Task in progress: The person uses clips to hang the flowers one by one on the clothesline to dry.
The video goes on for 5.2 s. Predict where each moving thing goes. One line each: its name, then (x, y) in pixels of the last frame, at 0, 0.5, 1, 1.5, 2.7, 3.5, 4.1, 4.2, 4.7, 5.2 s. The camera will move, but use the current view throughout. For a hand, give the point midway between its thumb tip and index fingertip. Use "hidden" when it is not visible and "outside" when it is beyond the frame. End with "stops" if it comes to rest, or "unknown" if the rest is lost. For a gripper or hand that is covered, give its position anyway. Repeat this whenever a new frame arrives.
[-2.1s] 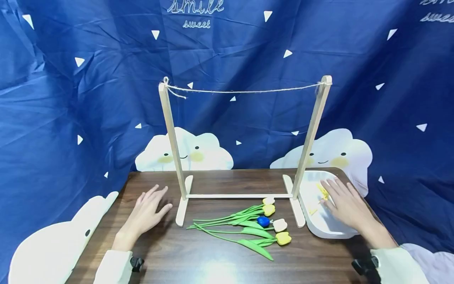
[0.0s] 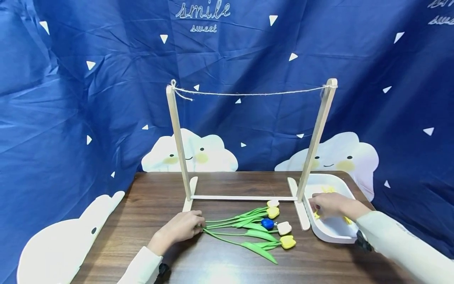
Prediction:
yellow artificial tulip: (249, 245) (249, 245) (249, 244) (251, 242) (257, 235) (257, 227) (257, 223) (257, 219) (247, 203) (231, 173)
yellow plastic clothespin: (317, 215) (317, 212) (316, 204) (319, 199) (308, 189) (294, 183) (279, 178) (276, 177) (262, 162) (250, 144)
left hand: (208, 229) (209, 227) (208, 225) (211, 221) (228, 209) (243, 201) (246, 193) (246, 191) (245, 170) (227, 142)
right hand: (323, 215) (324, 212) (324, 206) (325, 202) (312, 191) (296, 185) (281, 177) (279, 176) (265, 159) (252, 141)

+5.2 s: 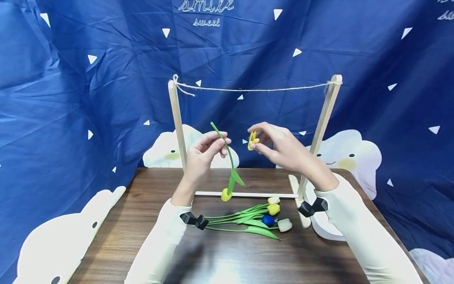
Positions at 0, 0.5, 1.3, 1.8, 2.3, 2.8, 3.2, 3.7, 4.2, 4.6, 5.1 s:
yellow artificial tulip: (233, 170) (222, 159) (208, 138) (205, 136) stops
yellow plastic clothespin: (253, 141) (240, 123) (218, 90) (207, 78) (200, 81) stops
left hand: (230, 139) (221, 121) (211, 96) (205, 95) (202, 95) (201, 95) (202, 98) (204, 104) (205, 121) (205, 136) (213, 164)
right hand: (255, 138) (243, 121) (222, 86) (215, 72) (208, 75) (205, 79) (204, 76) (212, 74) (230, 90) (247, 118) (282, 148)

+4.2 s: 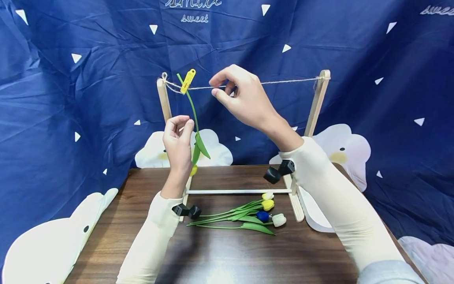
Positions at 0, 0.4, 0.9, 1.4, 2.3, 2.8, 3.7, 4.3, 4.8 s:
yellow plastic clothespin: hidden hidden (323, 192) (323, 192) (323, 192) (321, 194) (316, 193) (313, 191) (317, 186)
left hand: (195, 120) (196, 135) (205, 163) (210, 192) (214, 218) (217, 227) (215, 226) (215, 220) (216, 214)
right hand: (220, 87) (238, 116) (273, 145) (305, 159) (327, 181) (329, 190) (322, 196) (318, 195) (320, 189)

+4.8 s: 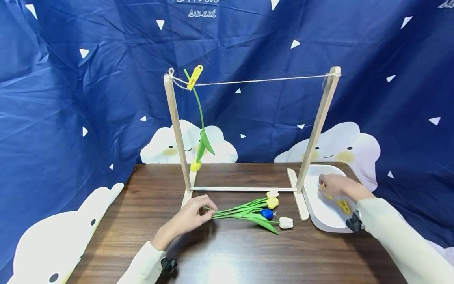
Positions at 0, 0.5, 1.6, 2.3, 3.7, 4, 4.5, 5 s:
white artificial tulip: (250, 219) (250, 216) (251, 210) (254, 205) (247, 177) (240, 166) (235, 148) (227, 134)
yellow plastic clothespin: (323, 185) (325, 180) (313, 172) (296, 171) (265, 149) (260, 139) (248, 119) (239, 93)
left hand: (220, 212) (222, 204) (233, 189) (242, 181) (252, 149) (249, 138) (243, 114) (232, 94)
right hand: (326, 189) (327, 180) (317, 174) (300, 172) (270, 149) (265, 139) (253, 118) (245, 89)

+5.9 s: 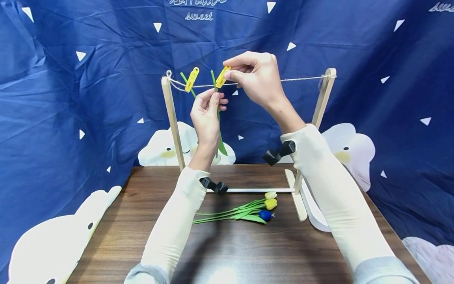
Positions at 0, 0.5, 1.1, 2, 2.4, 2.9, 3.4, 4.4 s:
left hand: (222, 92) (220, 91) (220, 94) (224, 102) (222, 114) (224, 139) (217, 165) (207, 202)
right hand: (230, 69) (227, 68) (225, 74) (238, 75) (253, 88) (275, 112) (302, 135) (324, 164)

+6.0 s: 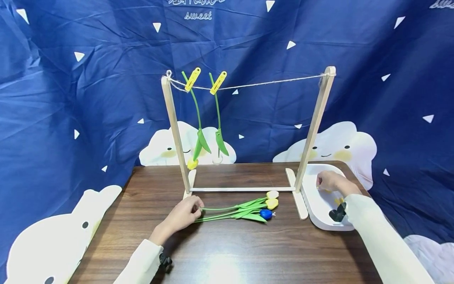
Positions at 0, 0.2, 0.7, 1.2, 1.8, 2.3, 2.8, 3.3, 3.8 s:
cream artificial tulip: (242, 206) (242, 204) (243, 200) (244, 195) (249, 187) (254, 176) (260, 163) (263, 149) (259, 135)
yellow plastic clothespin: hidden hidden (321, 177) (318, 172) (312, 161) (314, 157) (307, 152) (290, 142) (273, 122)
left hand: (207, 209) (209, 206) (213, 195) (219, 186) (234, 176) (244, 159) (249, 142) (253, 122) (251, 101)
right hand: (326, 187) (326, 185) (324, 178) (320, 174) (316, 162) (318, 156) (308, 150) (292, 139) (274, 118)

